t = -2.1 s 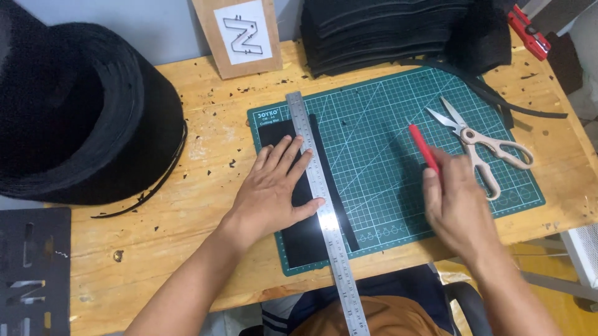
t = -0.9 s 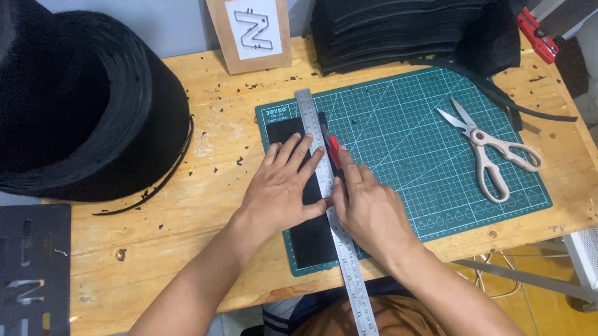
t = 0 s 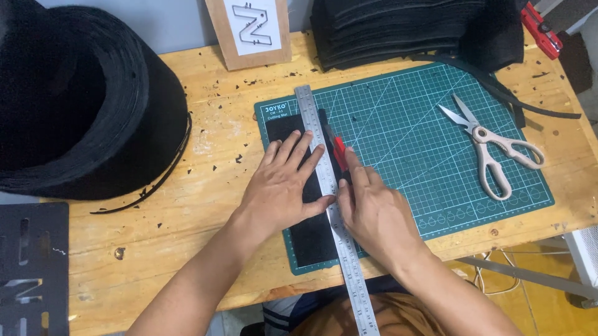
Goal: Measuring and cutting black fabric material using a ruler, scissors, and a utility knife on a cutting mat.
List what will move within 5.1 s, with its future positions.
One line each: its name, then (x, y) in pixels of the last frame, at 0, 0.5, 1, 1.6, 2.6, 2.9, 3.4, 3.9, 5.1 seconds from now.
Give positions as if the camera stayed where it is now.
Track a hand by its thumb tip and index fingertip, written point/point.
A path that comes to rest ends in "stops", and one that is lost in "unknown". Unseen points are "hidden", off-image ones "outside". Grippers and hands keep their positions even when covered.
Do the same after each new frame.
red utility knife: (341, 155) (338, 157) (336, 159) (338, 169) (352, 204) (345, 171) (336, 160) (338, 175) (342, 165)
right hand: (343, 184)/(347, 153) (340, 188)/(342, 153) (338, 192)/(340, 156) (335, 211)/(341, 168) (355, 258)/(359, 209) (347, 209)/(354, 164) (336, 193)/(342, 155) (336, 216)/(342, 173) (343, 201)/(351, 160)

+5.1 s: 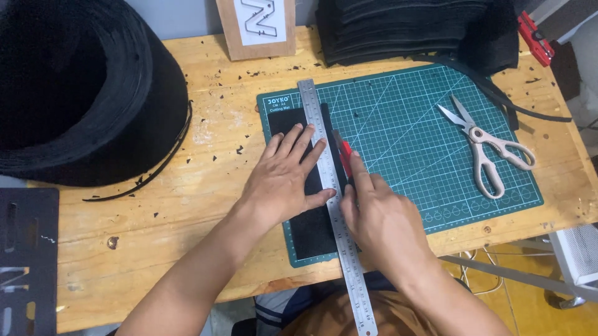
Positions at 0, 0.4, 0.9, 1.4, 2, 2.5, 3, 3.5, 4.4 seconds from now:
steel ruler: (335, 204) (334, 202) (333, 202) (333, 201) (335, 202) (337, 206) (342, 209) (337, 205) (366, 195)
black fabric piece: (313, 182) (313, 181) (313, 181) (313, 181) (313, 180) (311, 182) (328, 173) (332, 170) (356, 144)
red utility knife: (347, 158) (340, 153) (339, 153) (341, 166) (355, 199) (433, 127) (465, 153) stops
left hand: (336, 191)/(324, 139) (334, 190)/(324, 139) (335, 189)/(325, 138) (336, 190)/(325, 139) (336, 190)/(325, 138) (330, 187)/(319, 137) (325, 189)/(307, 149) (322, 189)/(311, 144) (333, 171)/(329, 140)
right hand: (347, 194)/(355, 153) (342, 186)/(349, 150) (339, 185)/(345, 148) (337, 204)/(343, 164) (360, 251)/(363, 203) (433, 156)/(440, 129) (345, 169)/(355, 159) (339, 153)/(338, 141) (379, 130)/(375, 122)

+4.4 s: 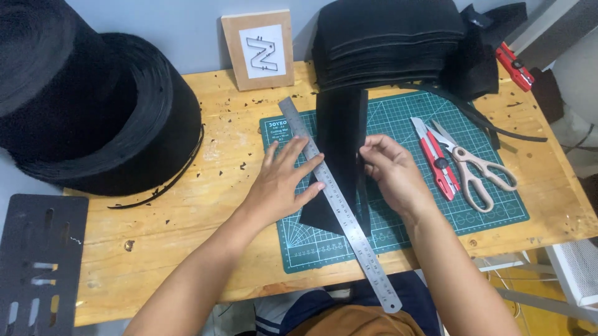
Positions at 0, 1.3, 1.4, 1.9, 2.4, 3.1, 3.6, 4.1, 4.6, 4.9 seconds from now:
steel ruler: (337, 201) (397, 177) (399, 178) (405, 175) stops
black fabric piece: (340, 161) (469, 99) (486, 90) (363, 162) (350, 162) (342, 159) (341, 162) (342, 163) (347, 168) (349, 173)
beige-handled scissors: (462, 157) (462, 157) (462, 157) (462, 157) (464, 156) (478, 161) (434, 234) (407, 248) (386, 229) (381, 211)
left hand: (322, 185)/(319, 158) (389, 174)/(378, 153) (390, 165)/(381, 140) (364, 148)/(354, 138) (347, 157)/(340, 139) (339, 156)/(337, 141) (337, 156)/(334, 140) (339, 156)/(334, 140) (343, 159)/(339, 145) (346, 163)/(344, 152)
right hand: (362, 149)/(359, 142) (505, 115)/(509, 105) (524, 108)/(533, 98) (398, 165)/(395, 141) (462, 163)/(477, 147) (473, 185)/(478, 174) (460, 262)/(424, 229) (423, 294)/(394, 251) (392, 270)/(379, 230) (383, 252)/(374, 218)

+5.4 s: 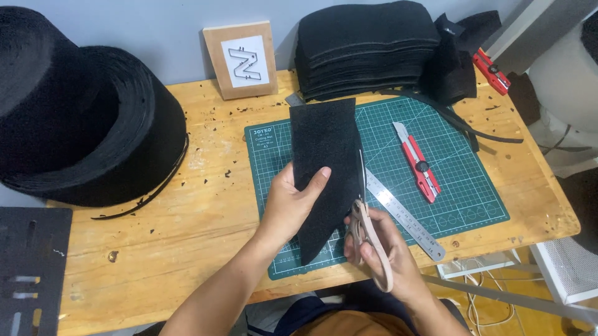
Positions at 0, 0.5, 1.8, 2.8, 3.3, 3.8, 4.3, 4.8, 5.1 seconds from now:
black fabric piece: (328, 177) (331, 180) (339, 183) (341, 187) stops
beige-handled scissors: (361, 209) (363, 208) (375, 206) (378, 199) (378, 197) (381, 194) (374, 197) stops
left hand: (327, 170)/(324, 158) (330, 173)/(328, 165) (337, 181)/(335, 182) (342, 186)/(342, 177) (342, 187)/(342, 180) (345, 190)/(345, 179) (341, 188)/(339, 183) (341, 184)/(301, 208) (340, 183)/(303, 209)
right hand: (360, 247)/(351, 214) (363, 245)/(355, 213) (371, 240)/(361, 204) (373, 227)/(362, 199) (372, 227)/(363, 197) (376, 223)/(368, 192) (372, 229)/(361, 196) stops

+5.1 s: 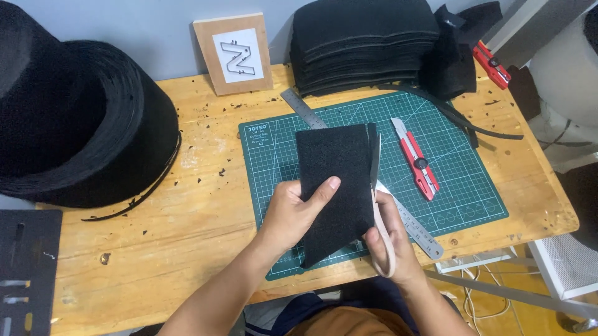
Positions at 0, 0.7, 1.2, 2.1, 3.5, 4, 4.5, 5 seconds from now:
left hand: (337, 183)/(299, 210) (338, 185)/(303, 210) (340, 187)/(304, 210) (341, 187)/(322, 212) (342, 189)/(310, 213) (341, 189)/(322, 212) (344, 191)/(314, 214) (343, 192)/(323, 214)

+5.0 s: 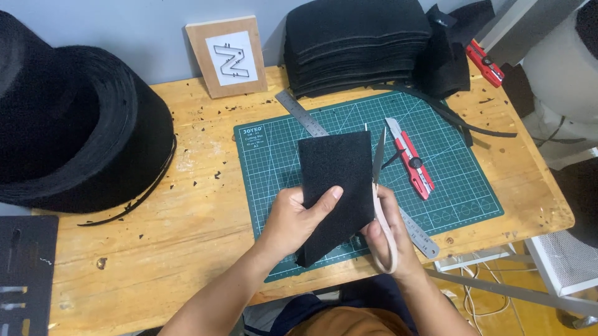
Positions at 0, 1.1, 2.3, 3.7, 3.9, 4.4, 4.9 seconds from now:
black fabric piece: (335, 192) (336, 194) (328, 196) (317, 208) (318, 209) (320, 210) (323, 213)
beige-handled scissors: (375, 191) (375, 191) (370, 194) (358, 202) (359, 202) (359, 202) (366, 191)
left hand: (338, 192)/(318, 215) (338, 194)/(322, 217) (323, 185)/(327, 172) (328, 184)/(324, 179) (328, 184)/(324, 183) (329, 185)/(324, 185) (332, 189)/(328, 187)
right hand: (370, 224)/(362, 190) (369, 221)/(363, 188) (368, 229)/(355, 193) (353, 234)/(346, 200) (351, 235)/(346, 200) (353, 234)/(346, 197) (361, 224)/(359, 196)

